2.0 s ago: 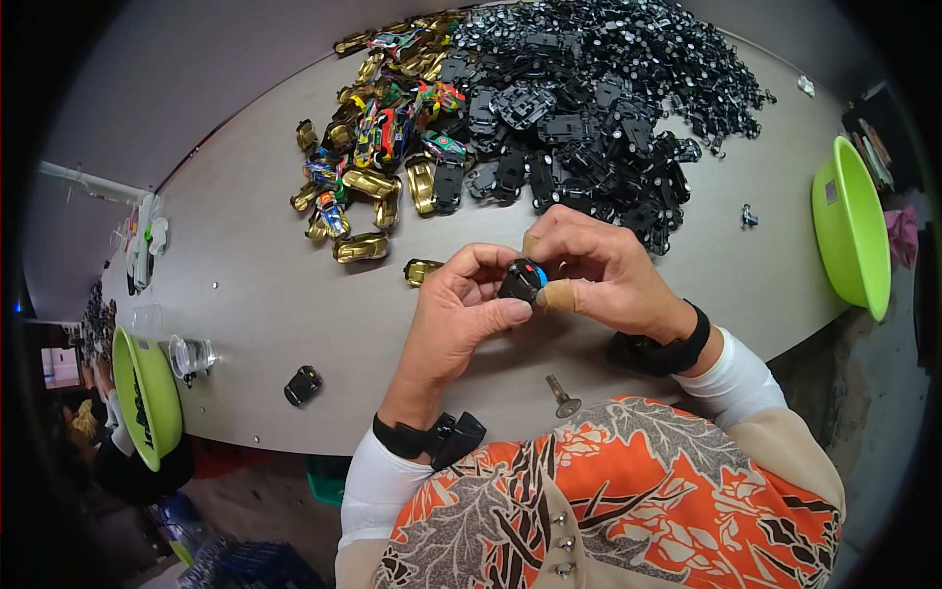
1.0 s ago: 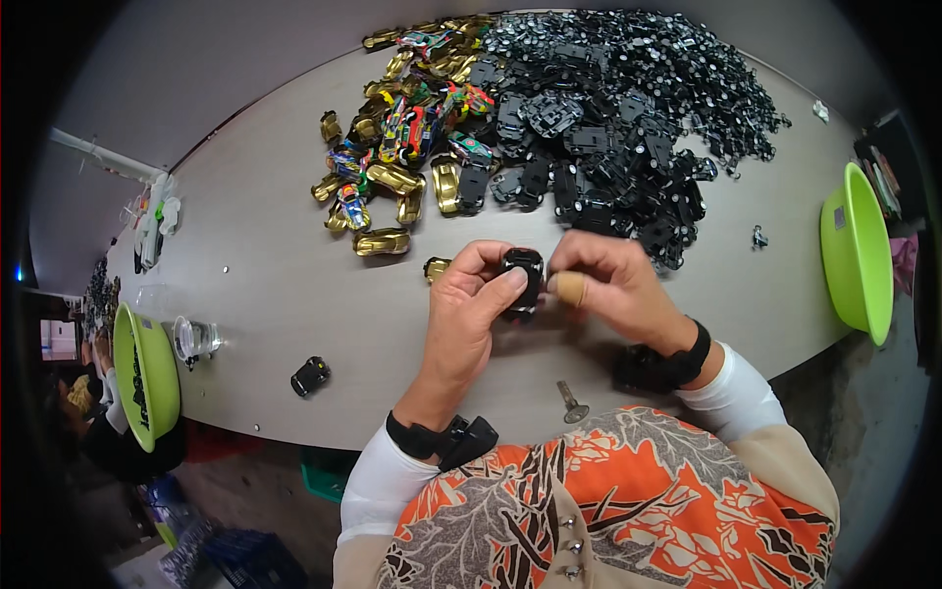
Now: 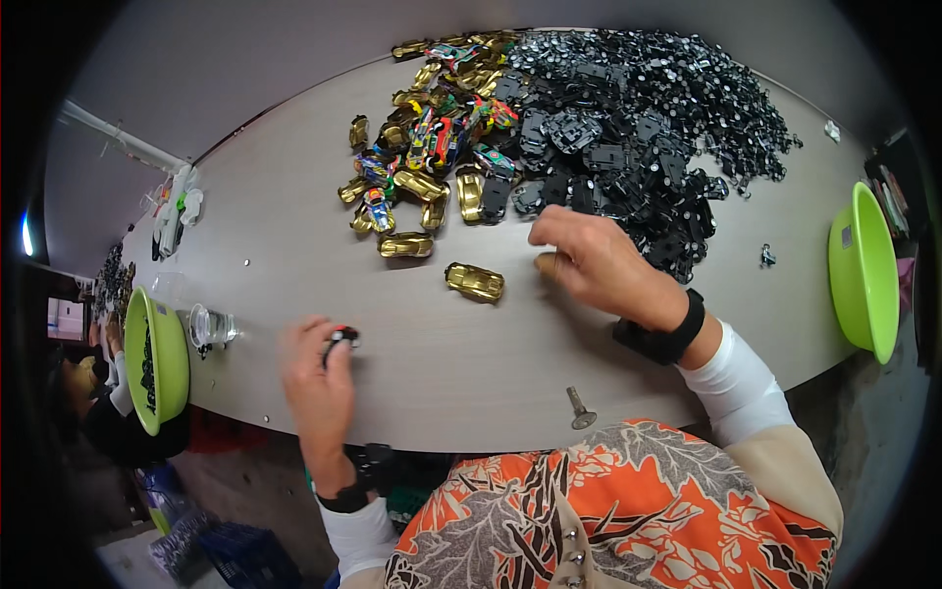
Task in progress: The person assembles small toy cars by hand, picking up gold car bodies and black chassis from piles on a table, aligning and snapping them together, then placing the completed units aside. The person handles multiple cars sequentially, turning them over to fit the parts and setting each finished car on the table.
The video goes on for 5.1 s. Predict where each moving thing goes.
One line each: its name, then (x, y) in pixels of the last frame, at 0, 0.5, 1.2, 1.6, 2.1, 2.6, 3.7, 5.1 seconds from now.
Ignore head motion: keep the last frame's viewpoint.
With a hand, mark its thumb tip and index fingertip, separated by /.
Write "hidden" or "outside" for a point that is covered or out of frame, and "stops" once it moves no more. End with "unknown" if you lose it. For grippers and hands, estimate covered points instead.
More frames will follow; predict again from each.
black toy car with red and blue markings: (340, 343) (285, 337) stops
red and white car body with gold interior: (405, 246) (413, 249) (441, 244) (546, 271) (561, 270) (553, 291) (558, 236) (573, 264)
black wheeled chassis: hidden hidden hidden hidden (528, 239) (523, 225) (540, 246) (560, 274)
left hand: (340, 349)/(334, 331) (403, 266)/(402, 241) (449, 258)/(440, 259) (532, 265)/(528, 258) (498, 224)/(487, 189) (501, 235)/(507, 217) (545, 259)/(551, 236) (560, 278)/(558, 233)
right hand: (547, 264)/(541, 248) (507, 259)/(491, 244) (535, 276)/(527, 269) (547, 289)/(545, 250) (583, 273)/(578, 264) (572, 289)/(565, 278) (572, 260)/(574, 249) (569, 279)/(569, 251)

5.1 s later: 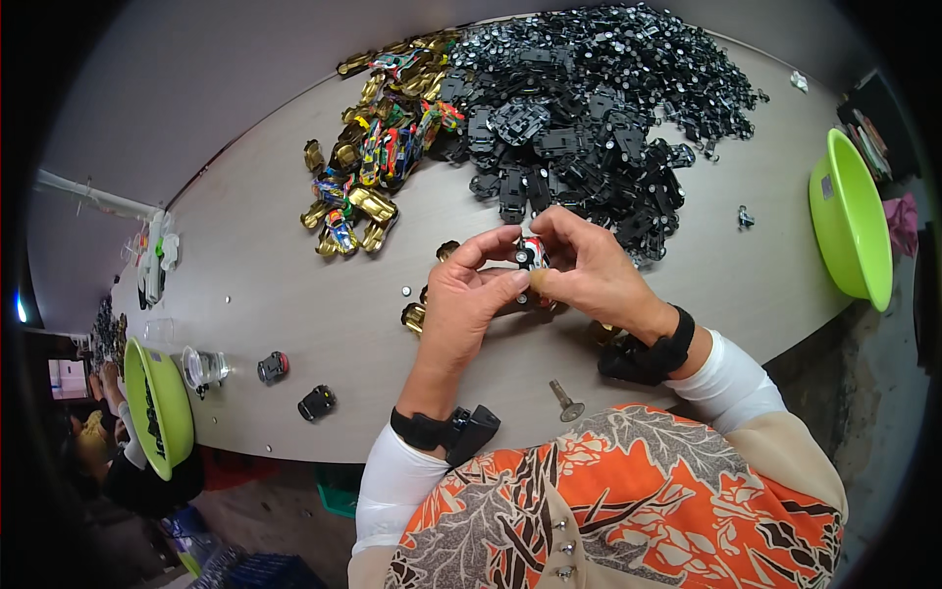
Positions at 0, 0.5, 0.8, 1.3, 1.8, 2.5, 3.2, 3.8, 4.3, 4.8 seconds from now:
red and white car body with gold interior: (536, 258) (544, 231) (567, 216) (536, 240) (541, 236) (553, 236) (535, 258) (542, 264) (539, 258) (524, 279)
black wheeled chassis: (524, 269) (523, 248) (528, 244) (515, 260) (522, 248) (506, 252) (524, 263) (533, 269) (532, 266) (521, 279)
left hand: (524, 273)/(517, 228) (494, 264)/(501, 226) (521, 261)/(526, 238) (498, 236)/(510, 238) (521, 270)/(518, 221) (503, 264)/(503, 216) (521, 276)/(519, 229) (530, 275)/(529, 233) (529, 276)/(529, 229) (540, 286)/(535, 270)
right hand: (534, 272)/(532, 244) (548, 252)/(546, 218) (576, 226)/(560, 191) (549, 262)/(538, 221) (548, 260)/(537, 220) (551, 264)/(549, 218) (541, 274)/(533, 239) (551, 277)/(544, 254) (547, 271)/(539, 242) (551, 267)/(547, 257)

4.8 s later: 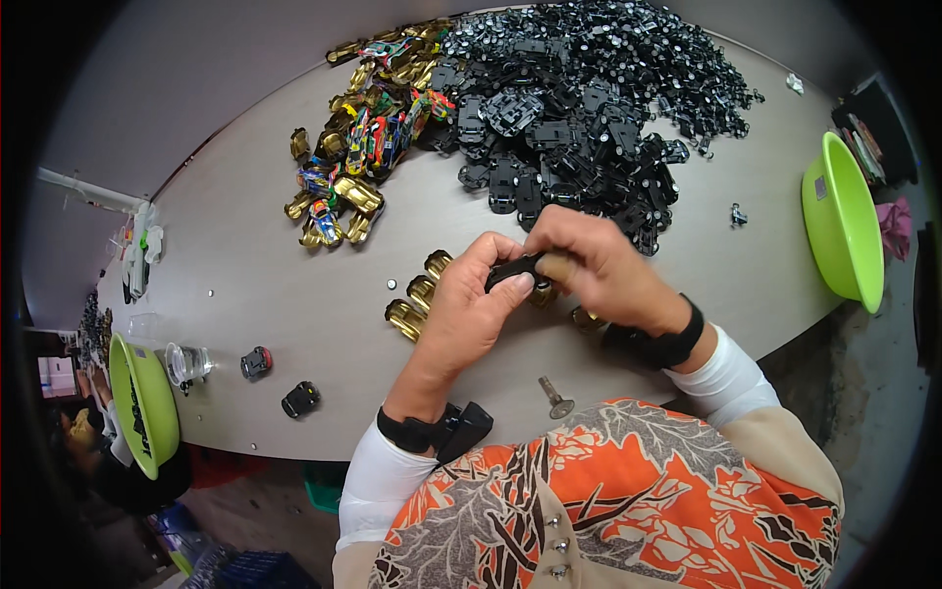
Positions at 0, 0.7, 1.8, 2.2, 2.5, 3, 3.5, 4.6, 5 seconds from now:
red and white car body with gold interior: (515, 272) (505, 261) (293, 343) (277, 357) stops
black wheeled chassis: (512, 272) (500, 263) (293, 343) (276, 358) stops
green and red car body with gold interior: (543, 292) (543, 292) (539, 293) (533, 267) (532, 270) (535, 255) (525, 259) (533, 260) (524, 258)
black wheeled chassis: hidden hidden hidden hidden hidden (467, 234) (500, 252) (492, 239) (502, 254)
left hand: (531, 280)/(525, 263) (506, 253)/(502, 227) (290, 344)/(276, 324) (410, 251)/(399, 228) (504, 201)/(481, 196) (457, 246)/(453, 233) (499, 258)/(491, 208) (490, 266)/(471, 239) (492, 261)/(489, 236)
right hand: (542, 260)/(538, 250) (535, 276)/(543, 274) (563, 280)/(554, 279) (544, 276)/(524, 248) (554, 273)/(552, 264) (552, 267)/(554, 250) (541, 283)/(520, 251) (548, 254)/(525, 229) (533, 266)/(519, 232)

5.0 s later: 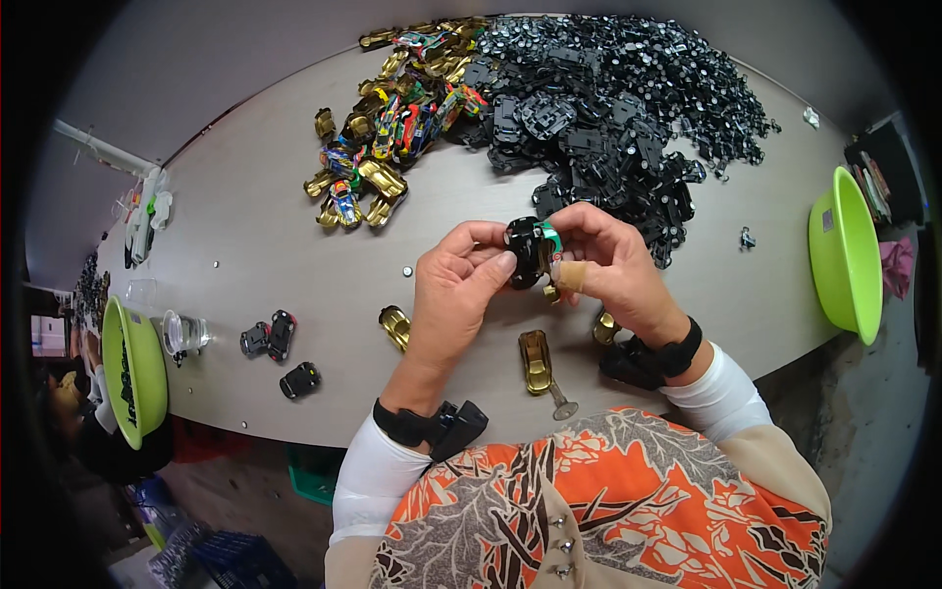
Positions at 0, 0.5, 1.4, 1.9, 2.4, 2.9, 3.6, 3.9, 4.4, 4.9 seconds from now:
green and red car body with gold interior: (549, 256) (550, 262) (534, 271) (546, 266) (546, 267) (556, 265) (556, 251) (548, 261) (539, 270) (539, 268)
black wheeled chassis: (524, 252) (515, 269) (523, 283) (531, 262) (534, 265) (529, 264) (521, 264) (530, 272) stops
left hand: (514, 257)/(513, 233) (522, 275)/(519, 223) (515, 267)/(532, 238) (535, 286)/(532, 232) (539, 292)/(537, 234) (525, 274)/(520, 221) (520, 270)/(511, 221) (533, 284)/(526, 232) (535, 284)/(535, 238) (532, 272)/(541, 236)
right hand: (555, 266)/(544, 232) (559, 269)/(543, 233) (553, 288)/(535, 244) (561, 266)/(554, 252) (550, 265)/(549, 252) (563, 270)/(557, 220) (561, 283)/(567, 214) (561, 289)/(558, 229) (558, 294)/(541, 254) (552, 286)/(542, 250)

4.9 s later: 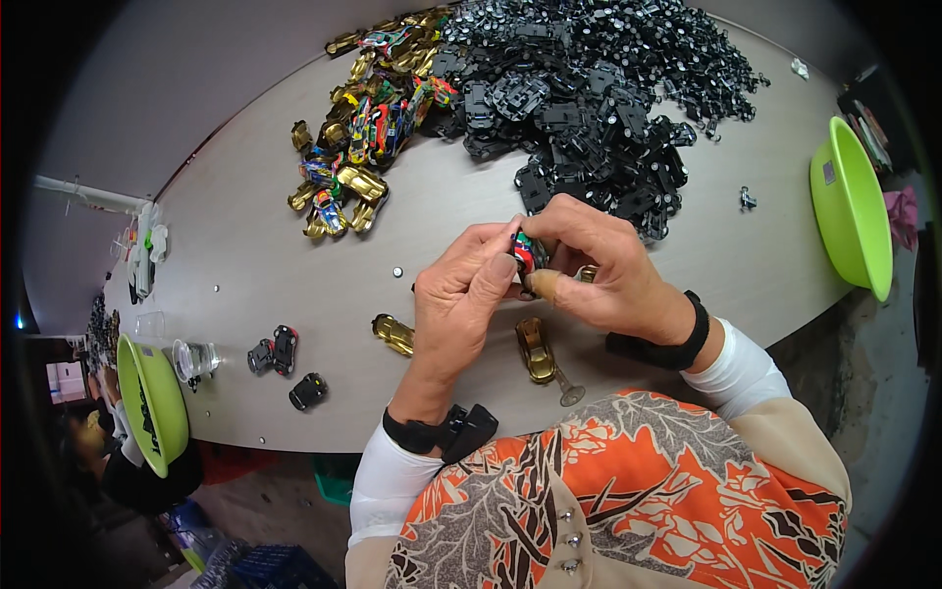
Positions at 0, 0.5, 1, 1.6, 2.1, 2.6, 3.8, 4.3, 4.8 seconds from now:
black toy car with red and blue markings: (261, 356) (261, 356) (261, 356) (261, 356) (261, 356) (261, 356) (261, 356) (252, 372) (245, 386)
black toy car with yellow trim: (308, 392) (308, 392) (308, 392) (308, 392) (308, 392) (308, 392) (308, 392) (308, 392) (268, 445)
green and red car body with gold interior: (524, 255) (517, 258) (525, 281) (522, 279) (526, 281) (520, 277) (535, 289) (279, 351) (278, 379)
black wheeled chassis: (521, 264) (514, 259) (522, 283) (521, 279) (524, 281) (518, 277) (534, 290) (278, 354) (277, 382)
left hand: (517, 260)/(523, 221) (528, 266)/(524, 245) (540, 293)/(528, 274) (535, 291)/(529, 271) (541, 296)/(535, 273) (536, 289)/(530, 262) (533, 305)/(536, 291) (279, 370)/(257, 352) (304, 393)/(270, 374)
right hand: (540, 271)/(525, 235) (542, 269)/(526, 243) (548, 277)/(534, 263) (552, 263)/(540, 267) (552, 271)/(546, 271) (554, 269)/(543, 269) (547, 282)/(544, 278) (557, 281)/(553, 262) (555, 294)/(551, 275)

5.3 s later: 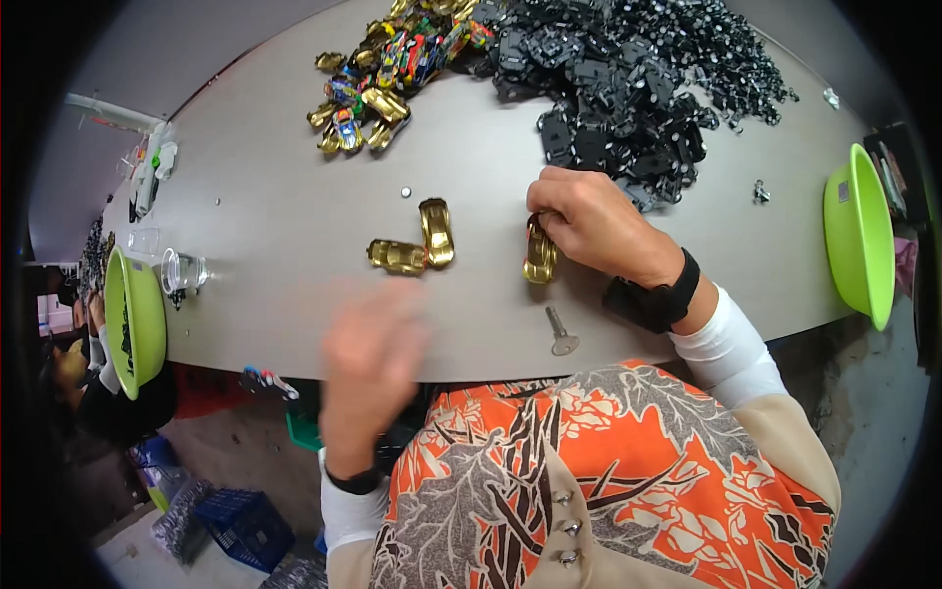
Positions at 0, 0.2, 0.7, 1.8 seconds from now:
gold car body with red edge: (540, 252) (553, 214) (551, 217) (510, 195)
silver metal key: (561, 333) (563, 341) (562, 336) (551, 309)
left hand: (419, 334)/(418, 301) (548, 358)/(564, 335) (550, 211)/(556, 187) (503, 174)/(502, 158)
right hand: (548, 212)/(545, 213) (573, 179)/(561, 175) (570, 176)/(569, 167) (563, 330)/(551, 291)

